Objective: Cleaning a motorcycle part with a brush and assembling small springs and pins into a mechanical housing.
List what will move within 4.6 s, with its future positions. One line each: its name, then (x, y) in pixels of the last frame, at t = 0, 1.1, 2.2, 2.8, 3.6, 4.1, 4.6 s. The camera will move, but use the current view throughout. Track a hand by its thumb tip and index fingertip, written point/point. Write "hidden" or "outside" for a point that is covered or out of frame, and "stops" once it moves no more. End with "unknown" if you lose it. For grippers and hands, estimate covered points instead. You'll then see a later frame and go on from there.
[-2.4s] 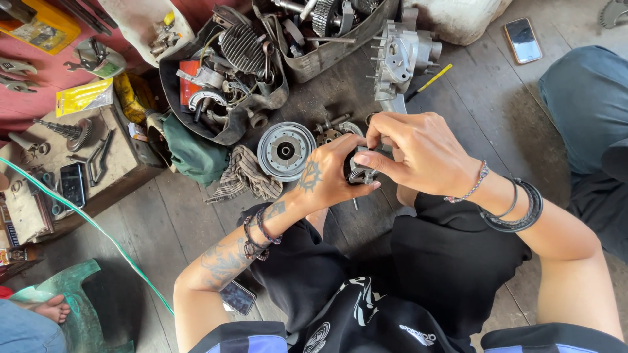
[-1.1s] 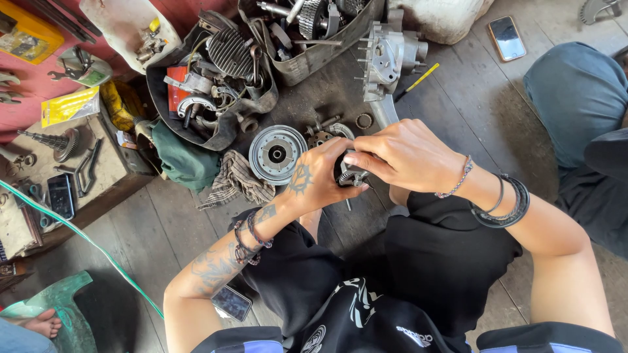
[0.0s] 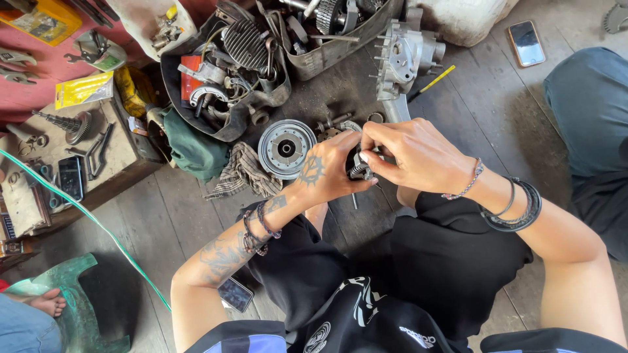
silver metal mechanical housing: (359, 167) (339, 194) (377, 193) (372, 196) (365, 202) stops
small metal pin with coil spring: hidden (395, 122) (364, 157) hidden hidden (374, 117) (367, 148)
left hand: (374, 177)/(366, 150) (347, 224)/(361, 203) (377, 210)/(374, 182) (370, 208)/(372, 182) (323, 99)/(344, 137) (353, 108)/(349, 126) (363, 154)/(358, 139)
right hand: (368, 153)/(374, 155) (404, 110)/(396, 120) (364, 150)/(365, 155) (349, 158)/(353, 160) (328, 137)/(333, 129) (394, 130)/(361, 125) (376, 151)/(393, 125)

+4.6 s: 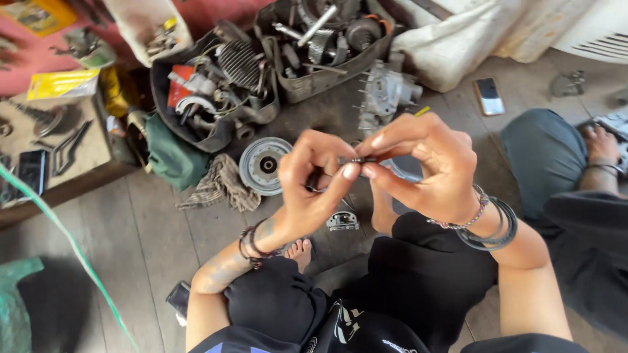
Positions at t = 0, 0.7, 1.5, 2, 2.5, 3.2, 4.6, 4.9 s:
small metal pin with coil spring: (357, 160) (336, 175) (350, 178) (346, 178) (341, 198) (337, 188) (338, 206) (338, 203)
left hand: (354, 165)/(350, 151) (336, 183)/(332, 164) (350, 185)/(348, 168) (345, 186)/(344, 170) (345, 204)/(321, 202) (326, 177)/(301, 208) (326, 198)/(299, 220) (327, 198)/(295, 222)
right hand: (365, 164)/(381, 142) (345, 169)/(346, 158) (360, 174)/(371, 189) (358, 169)/(367, 189) (351, 192)/(352, 202) (336, 181)/(348, 183) (341, 204)/(343, 198) (344, 206)/(342, 195)

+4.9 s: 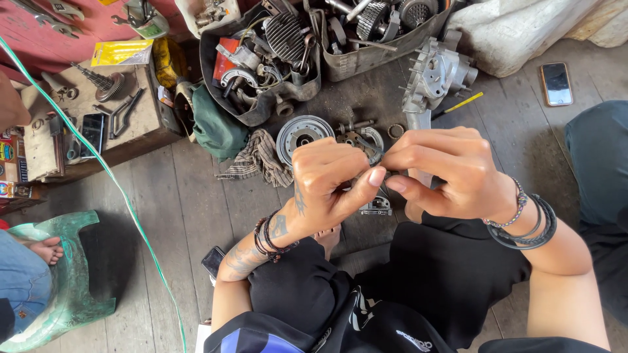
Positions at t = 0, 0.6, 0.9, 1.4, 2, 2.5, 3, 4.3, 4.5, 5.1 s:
small metal pin with coil spring: (387, 176) (388, 175) (389, 176) (390, 176) (392, 177) (390, 177) (390, 179) (389, 184) (395, 184) (412, 183)
left hand: (378, 168)/(340, 192) (377, 168)/(340, 191) (376, 170)/(344, 192) (377, 171)/(345, 193) (379, 173)/(341, 193) (380, 172)/(344, 193) (380, 174)/(344, 193) (384, 181)/(356, 202) (387, 178)/(359, 198) (400, 173)/(386, 189)
right hand: (392, 179)/(389, 169) (392, 193)/(389, 163) (384, 179)/(394, 168) (385, 185)/(393, 168) (389, 193)/(389, 161) (385, 184)/(393, 165) (382, 198)/(395, 161) (390, 220)/(388, 165) (397, 190)/(398, 177) (402, 193)/(414, 174)

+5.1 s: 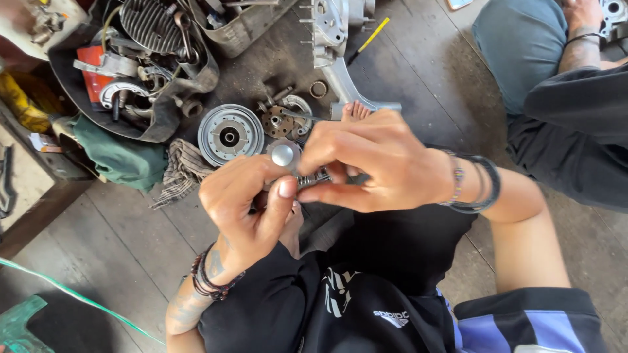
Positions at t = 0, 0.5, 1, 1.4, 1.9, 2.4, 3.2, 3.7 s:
small metal pin with coil spring: (310, 180) (311, 177) (327, 173) (322, 165) (314, 173) (306, 177) (294, 159) (276, 144)
left hand: (286, 181)/(290, 193) (292, 174)/(279, 201) (302, 173)/(295, 178) (324, 175)/(310, 164) (306, 176)/(308, 190) (290, 167)/(290, 214) (272, 146)/(259, 191) (239, 142)/(251, 182)
right hand: (303, 197)/(309, 169) (306, 184)/(315, 171) (320, 177)/(336, 165) (328, 167)/(337, 157) (331, 172)/(335, 163) (321, 163)/(332, 167) (299, 145)/(318, 153) (286, 138)/(298, 124)

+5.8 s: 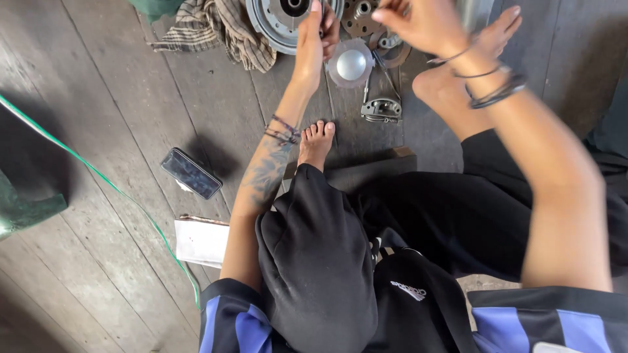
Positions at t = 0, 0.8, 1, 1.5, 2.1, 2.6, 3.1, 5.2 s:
left hand: (319, 6)/(330, 33) (353, 40)/(331, 47) (349, 44)/(328, 47) (354, 44)/(339, 39) (364, 38)/(347, 36) (342, 34)/(341, 41) (352, 49)/(355, 43) outside

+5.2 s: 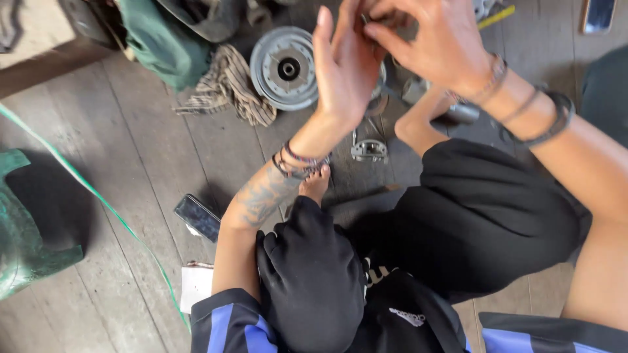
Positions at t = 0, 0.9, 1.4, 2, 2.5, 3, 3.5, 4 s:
small metal pin with coil spring: hidden (345, 212) (367, 229) (341, 221) (329, 214) (336, 216) stops
left hand: (325, 21)/outside (339, 258)/(335, 214) (381, 252)/(367, 199) (320, 240)/(295, 216) (323, 239)/(294, 212) (324, 237)/(300, 211) stops
right hand: (366, 28)/(373, 20) (361, 210)/(360, 163) (382, 234)/(380, 221) (339, 259)/(325, 193) (328, 215)/(338, 212) (340, 231)/(337, 208) (347, 215)/(338, 202) (342, 227)/(338, 212)

